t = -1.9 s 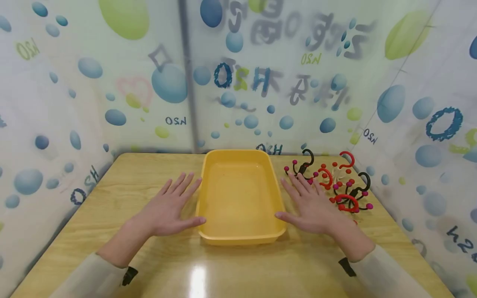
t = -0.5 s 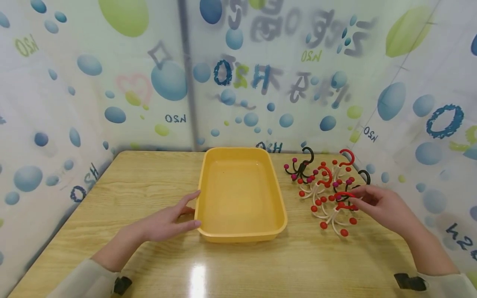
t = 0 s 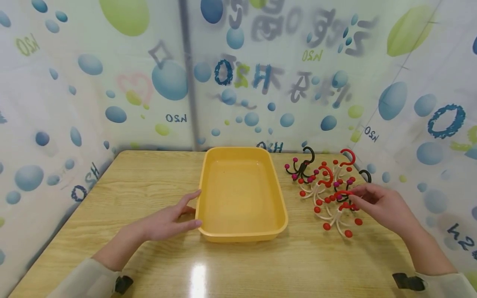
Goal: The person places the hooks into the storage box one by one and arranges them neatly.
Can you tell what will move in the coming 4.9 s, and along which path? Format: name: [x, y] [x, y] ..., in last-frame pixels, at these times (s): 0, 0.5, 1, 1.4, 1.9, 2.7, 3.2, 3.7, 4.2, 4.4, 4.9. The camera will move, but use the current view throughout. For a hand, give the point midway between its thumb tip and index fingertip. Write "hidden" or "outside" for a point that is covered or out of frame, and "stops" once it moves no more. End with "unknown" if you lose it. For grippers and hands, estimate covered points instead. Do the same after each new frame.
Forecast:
cream multi-arm hanger with red hook: [338, 213] [331, 206] [299, 190] [269, 177] [244, 171] [226, 165] stops
right hand: [345, 197] [339, 189] [305, 170] [271, 155] [241, 151] [224, 146] [223, 145] [228, 142] [248, 141] [259, 145] [295, 161]

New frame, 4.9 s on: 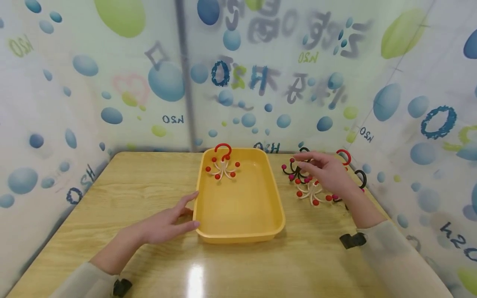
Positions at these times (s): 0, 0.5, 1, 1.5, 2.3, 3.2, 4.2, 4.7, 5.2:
cream multi-arm hanger with red hook: [312, 188] [312, 188] [312, 188] [315, 187] [312, 182] [266, 168] [247, 162] stops
right hand: [292, 161] [321, 167] [321, 172] [322, 174] [318, 166] [273, 148] [251, 144] [252, 149] [252, 148]

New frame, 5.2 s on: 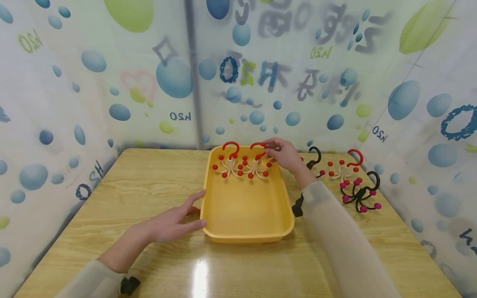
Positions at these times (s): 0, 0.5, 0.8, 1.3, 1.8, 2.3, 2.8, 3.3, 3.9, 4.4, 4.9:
black multi-arm hanger with pink tips: [361, 193] [361, 193] [361, 193] [361, 193] [361, 193] [361, 193] [364, 193] [363, 195] [328, 183] [275, 175] [240, 172]
right hand: [260, 147] [277, 150] [294, 156] [326, 167] [366, 168] [375, 178] [374, 181] [370, 177] [335, 163] [281, 155] [245, 156]

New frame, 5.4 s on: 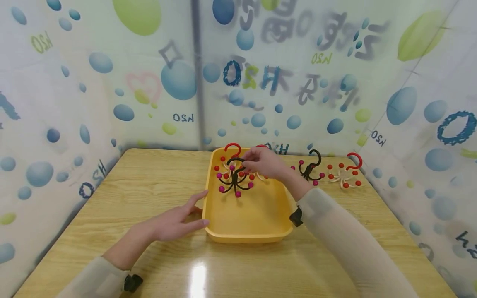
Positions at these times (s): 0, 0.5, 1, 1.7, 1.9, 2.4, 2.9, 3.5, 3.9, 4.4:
right hand: [239, 164] [237, 167] [238, 167] [269, 170] [278, 173] [301, 181] [325, 174] [319, 161] [313, 158] [316, 161]

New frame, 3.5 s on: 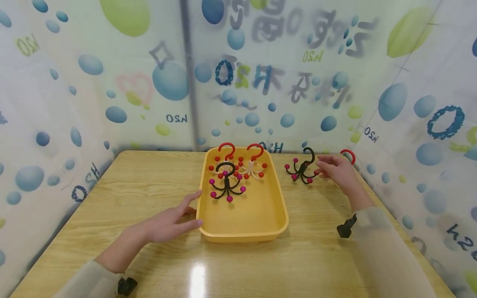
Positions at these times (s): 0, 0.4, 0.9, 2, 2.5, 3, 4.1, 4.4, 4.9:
black multi-arm hanger with pink tips: [303, 167] [302, 167] [304, 171] [276, 173] [256, 180] stops
right hand: [313, 159] [307, 156] [310, 159] [285, 157] [263, 164] [260, 169] [276, 169] [291, 172] [327, 166]

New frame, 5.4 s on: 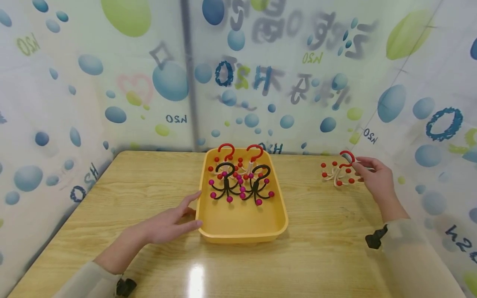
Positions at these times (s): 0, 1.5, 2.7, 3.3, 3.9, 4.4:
cream multi-arm hanger with red hook: [338, 171] [329, 177] [266, 201] [245, 204] stops
right hand: [351, 160] [338, 161] [275, 181] [252, 189] [250, 192] [255, 190]

